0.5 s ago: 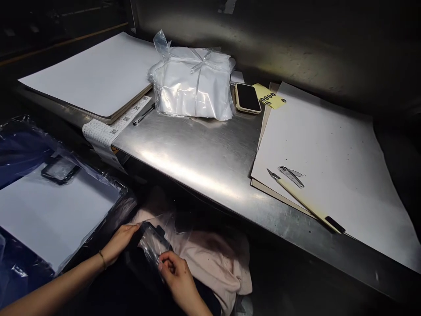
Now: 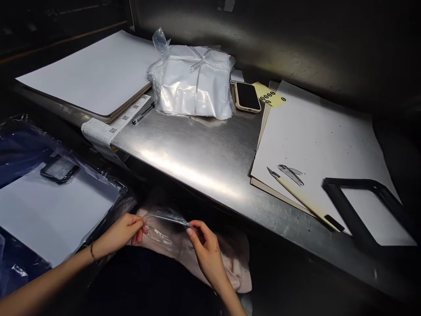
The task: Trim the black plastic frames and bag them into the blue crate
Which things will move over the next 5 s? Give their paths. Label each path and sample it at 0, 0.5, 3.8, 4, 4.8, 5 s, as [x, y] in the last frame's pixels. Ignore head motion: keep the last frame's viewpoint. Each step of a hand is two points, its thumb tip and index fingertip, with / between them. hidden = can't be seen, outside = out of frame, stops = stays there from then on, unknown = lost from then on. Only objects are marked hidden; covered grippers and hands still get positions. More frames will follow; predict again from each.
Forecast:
black plastic frame (first): [149, 249] [152, 246] hidden hidden [21, 196] [21, 196]
clear plastic bag: [164, 228] [139, 267] hidden hidden [21, 196] [21, 196]
black plastic frame (second): [373, 217] [373, 217] [218, 220] [203, 227] [181, 217] [176, 215]
left hand: [152, 220]/[147, 238] [140, 226]/[142, 232] [176, 235]/[179, 204] [165, 219]/[175, 214] [139, 245]/[166, 201] [161, 235]/[172, 221]
right hand: [184, 231]/[185, 226] [136, 301]/[126, 302] [201, 273]/[202, 246] [211, 266]/[205, 243] unknown

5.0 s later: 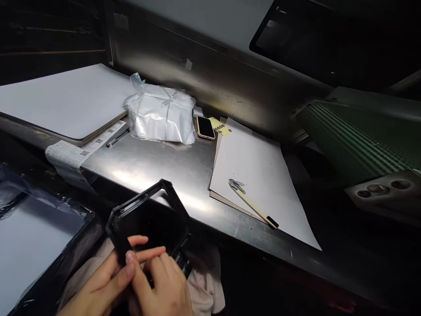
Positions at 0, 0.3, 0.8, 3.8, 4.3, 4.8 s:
black plastic frame (second): [149, 233] [158, 231] [152, 223] [152, 239] [151, 244] [156, 244]
metal nail clippers: [237, 186] [237, 186] [240, 182] hidden hidden [159, 274]
left hand: [133, 251]/[145, 239] [133, 231]/[139, 220] [136, 247]/[140, 234] outside/[152, 278] outside/[156, 273] outside/[154, 300]
right hand: [129, 276]/[134, 263] [228, 212]/[223, 202] [245, 179]/[246, 180] unknown

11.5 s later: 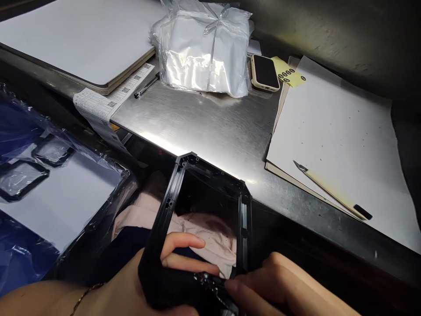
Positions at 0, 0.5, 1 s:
black plastic frame (second): [199, 233] [199, 235] [205, 226]
left hand: outside/[200, 245] outside/[201, 244] [205, 310]/[214, 267]

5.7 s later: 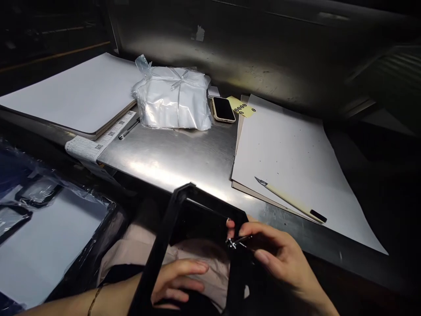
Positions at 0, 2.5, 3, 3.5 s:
black plastic frame (second): [194, 259] [189, 274] [195, 274] [202, 273]
metal nail clippers: [239, 241] hidden hidden [244, 254]
left hand: [185, 285]/[200, 261] outside/[192, 277] unknown

